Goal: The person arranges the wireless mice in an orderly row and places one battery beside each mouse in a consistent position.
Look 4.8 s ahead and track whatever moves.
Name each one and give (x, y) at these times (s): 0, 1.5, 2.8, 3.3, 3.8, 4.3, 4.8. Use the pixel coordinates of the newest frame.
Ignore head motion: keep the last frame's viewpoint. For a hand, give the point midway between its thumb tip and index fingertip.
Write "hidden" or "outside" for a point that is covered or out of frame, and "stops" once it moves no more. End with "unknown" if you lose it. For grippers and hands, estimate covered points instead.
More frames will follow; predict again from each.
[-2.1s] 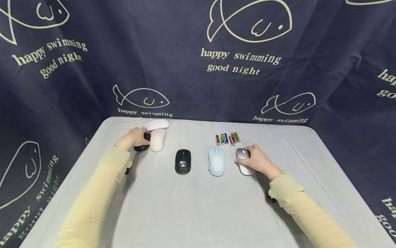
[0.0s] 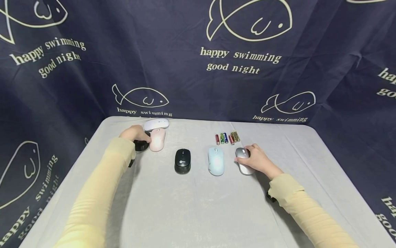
black wireless mouse: (142, 141) (142, 143) (153, 151) (160, 159) (167, 171) (174, 181) (181, 191)
left hand: (148, 139) (148, 139) (161, 147) (168, 155) (176, 168) (183, 178) (190, 187)

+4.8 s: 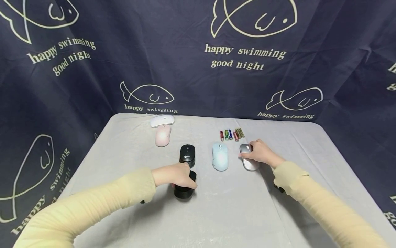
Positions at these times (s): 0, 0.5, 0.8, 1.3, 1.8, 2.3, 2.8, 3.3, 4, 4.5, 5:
left hand: (194, 181) (193, 180) (194, 181) (194, 179) (191, 189) (191, 191) (192, 190) (193, 190) (194, 191) (192, 181) (186, 156)

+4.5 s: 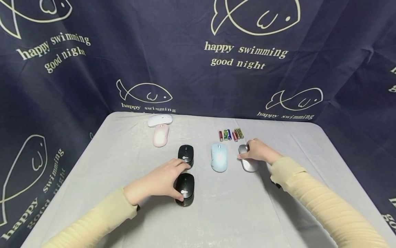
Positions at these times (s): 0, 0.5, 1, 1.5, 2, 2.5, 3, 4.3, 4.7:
left hand: (190, 183) (184, 157) (179, 141) (173, 132) (169, 127) (168, 130) (167, 135) stops

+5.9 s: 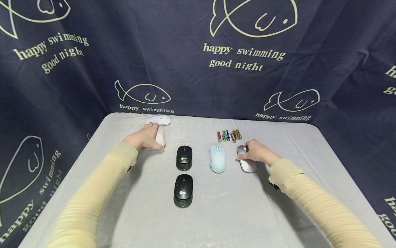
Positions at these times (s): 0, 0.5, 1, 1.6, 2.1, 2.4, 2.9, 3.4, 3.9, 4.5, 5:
pink wireless mouse: (159, 137) (160, 134) (165, 133) (174, 136) (184, 139) (191, 145) (204, 160) (214, 173) (219, 183) (221, 189) (222, 191)
left hand: (164, 138) (165, 136) (169, 134) (180, 136) (188, 139) (196, 146) (210, 162) (219, 173) (223, 186) (227, 191) (228, 193)

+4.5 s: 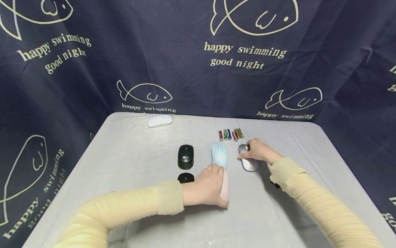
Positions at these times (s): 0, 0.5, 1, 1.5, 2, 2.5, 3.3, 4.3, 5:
left hand: (229, 190) (229, 192) (229, 193) (229, 193) (228, 193) (226, 191) (220, 179) (206, 147) (192, 129)

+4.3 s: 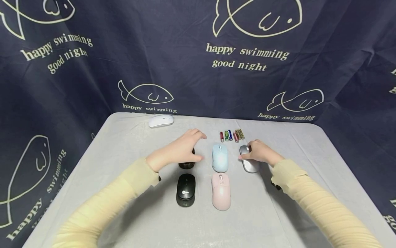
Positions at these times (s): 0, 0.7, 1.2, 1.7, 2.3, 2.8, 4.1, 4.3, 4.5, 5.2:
left hand: (208, 148) (193, 130) (180, 126) (171, 123) (168, 120) (166, 122) (164, 122) (164, 122) (164, 121) (167, 123)

